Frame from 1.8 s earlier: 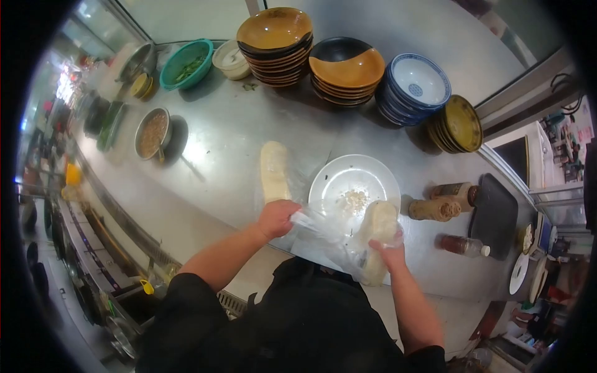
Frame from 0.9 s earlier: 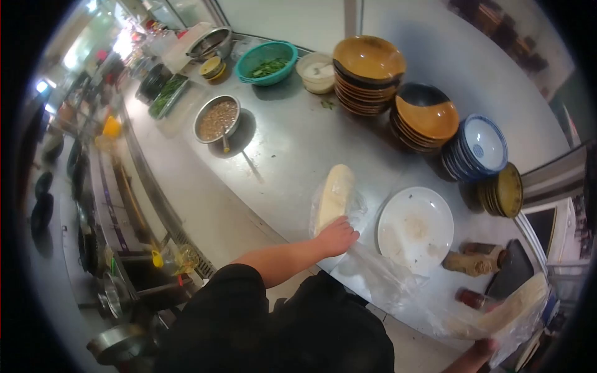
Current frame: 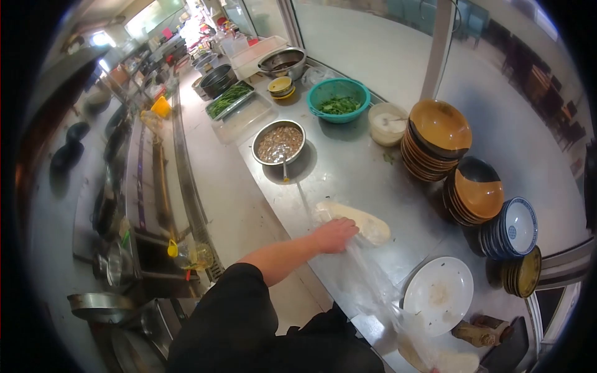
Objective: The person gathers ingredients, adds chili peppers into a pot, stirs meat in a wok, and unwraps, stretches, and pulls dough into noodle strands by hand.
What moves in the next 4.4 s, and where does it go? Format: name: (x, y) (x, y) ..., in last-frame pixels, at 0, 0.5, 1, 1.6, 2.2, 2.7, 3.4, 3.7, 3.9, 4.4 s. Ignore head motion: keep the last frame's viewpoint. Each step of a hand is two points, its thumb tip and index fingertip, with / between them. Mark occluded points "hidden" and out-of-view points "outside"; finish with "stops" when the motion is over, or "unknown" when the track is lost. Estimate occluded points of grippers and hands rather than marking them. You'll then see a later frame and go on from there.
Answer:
dough stack in clear plastic bag: (354, 223) (354, 227) (346, 212) (345, 221) stops
dough stack in clear plastic bag: (440, 360) (422, 359) (410, 343) (423, 346) (421, 348) (429, 355) (421, 347) (428, 351) (426, 351) (419, 348)
left hand: (348, 245)/(355, 230) (362, 239)/(375, 212) (351, 229)/(358, 206) (375, 292)/(368, 286) (362, 265)/(356, 259) (385, 302)/(398, 298) (390, 270)/(377, 270) (399, 320)/(408, 306) (392, 326)/(395, 321) (362, 306)/(368, 302)
right hand: (426, 365)/(431, 364) (419, 372)/(418, 372) (433, 370)/(429, 370) (453, 372)/outside (458, 367)/(452, 372) (398, 342)/(409, 336) (405, 341)/(401, 352) (422, 334)/(414, 341) (415, 332)/(410, 339) (427, 328)/(422, 329)

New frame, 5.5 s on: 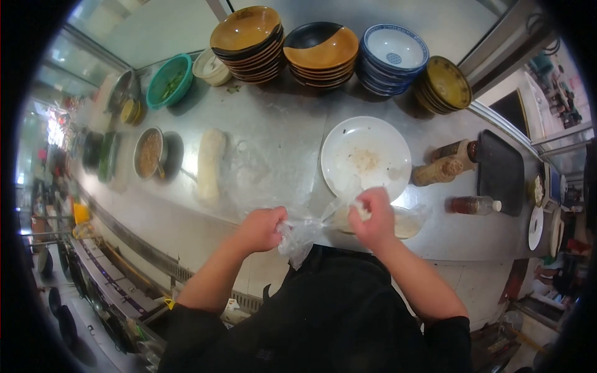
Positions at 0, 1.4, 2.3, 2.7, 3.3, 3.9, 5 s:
left hand: (280, 232)/(283, 222) (326, 247)/(325, 239) (328, 223)/(328, 218) (321, 227)/(321, 220) (319, 234)/(322, 229) (330, 236)/(327, 227) (305, 212)/(303, 213)
right hand: (350, 208)/(359, 199) (330, 230)/(338, 226) (361, 224)/(362, 215) (351, 226)/(352, 219) (343, 229)/(344, 223) (340, 234)/(346, 225) (340, 237)/(344, 230)

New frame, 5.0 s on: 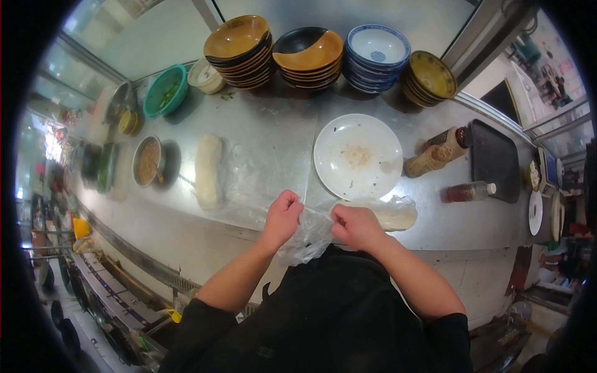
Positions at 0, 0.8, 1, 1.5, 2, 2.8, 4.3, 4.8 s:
dough stack in clear plastic bag: (380, 214) (373, 215) (371, 215) (355, 215) (375, 215) (384, 219) (421, 223) (401, 222)
pale flat dough sheets: hidden hidden hidden hidden hidden (379, 218) (479, 228) (514, 251)
left hand: (300, 204)/(298, 206) (265, 211)/(273, 193) (270, 217)/(272, 194) (227, 190)/(223, 178) (344, 230)/(328, 233) (327, 216)/(334, 215) (371, 228)/(367, 221) (347, 269)/(340, 265)
right hand: (335, 226)/(338, 220) (311, 238)/(311, 223) (313, 221)/(308, 215) (354, 201)/(358, 186) (356, 237)/(360, 230) (363, 238)/(367, 228) (496, 231)/(494, 224) (537, 255)/(532, 244)

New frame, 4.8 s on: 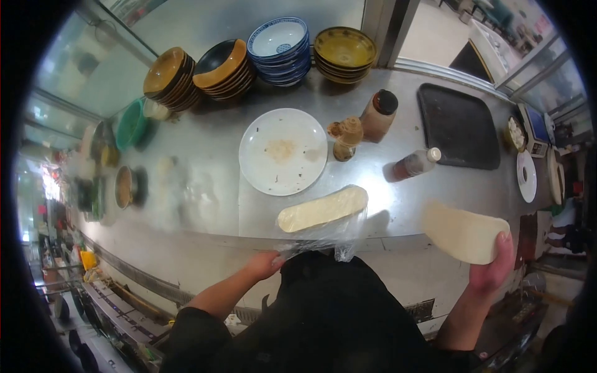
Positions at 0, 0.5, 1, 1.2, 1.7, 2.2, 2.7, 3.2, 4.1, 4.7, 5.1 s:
pale flat dough sheets: (465, 233) (451, 249) (337, 219) (327, 214) (322, 213) (323, 215) (399, 209) (345, 228) (329, 217) (334, 224) (381, 239)
left hand: (285, 263)/(279, 259) (359, 237)/(367, 218) (299, 229)/(304, 222) (295, 222)/(299, 222) (299, 223)/(301, 226) (304, 223)/(306, 226) (286, 224)/(278, 218) (303, 237)/(308, 226) (291, 224)/(281, 218) (329, 214)/(325, 222) (376, 246)/(365, 222)
right hand: (506, 236)/(495, 221) (487, 249)/(480, 239) (384, 208)/(379, 207) (370, 203)/(375, 197) (307, 231)/(312, 228) (316, 226)/(315, 227) (434, 209)/(431, 206) (398, 214)/(393, 209) (373, 207)/(377, 207) (338, 233)/(337, 213) (391, 266)/(393, 233)

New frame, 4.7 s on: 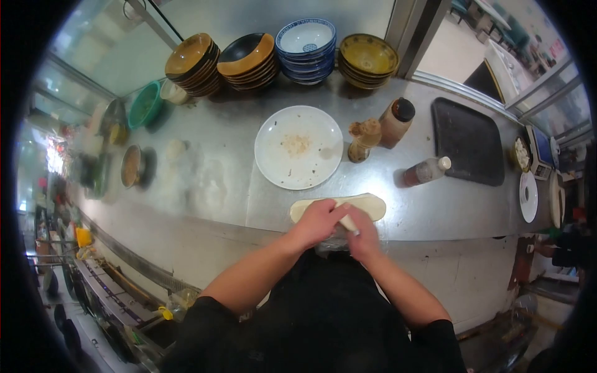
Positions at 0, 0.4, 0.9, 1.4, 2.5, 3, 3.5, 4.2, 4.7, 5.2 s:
pale flat dough sheets: (346, 219) (401, 228) (308, 318) (258, 366) (364, 329) (354, 312) (348, 313) (338, 313) (343, 307) (337, 303)
left hand: (343, 209)/(338, 217) (396, 234)/(386, 212) (297, 333)/(286, 300) (232, 360)/(225, 340) (357, 326)/(356, 313) (336, 314)/(333, 296) unknown
right hand: (349, 229)/(350, 209) (410, 252)/(412, 222) (313, 330)/(329, 305) outside/(297, 365) (388, 330)/(385, 313) (378, 302)/(371, 291) unknown

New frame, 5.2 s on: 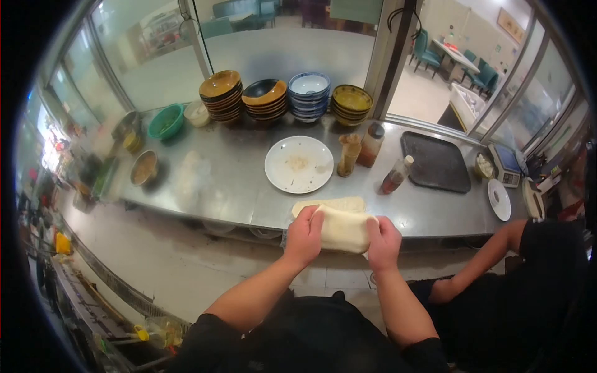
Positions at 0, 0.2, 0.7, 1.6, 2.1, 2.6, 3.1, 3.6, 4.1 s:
pale flat dough sheets: (343, 230) (343, 235) (334, 218) (324, 215) (331, 223) (328, 227) (331, 234) (333, 235) (337, 240)
left hand: (319, 213)/(320, 212) (319, 225)/(326, 227) (320, 205)/(316, 206) (289, 220)/(302, 216) (285, 209)/(300, 199) (287, 221)/(298, 216) (293, 222)/(304, 217) (296, 223)/(305, 219) (299, 227)/(309, 224)
right hand: (374, 220)/(365, 226) (367, 222)/(350, 220) (348, 203)/(346, 204) (352, 198)/(328, 190) (382, 210)/(359, 200) (370, 222)/(356, 216) (352, 236)/(351, 223) (366, 228)/(354, 222) (371, 230)/(358, 223)

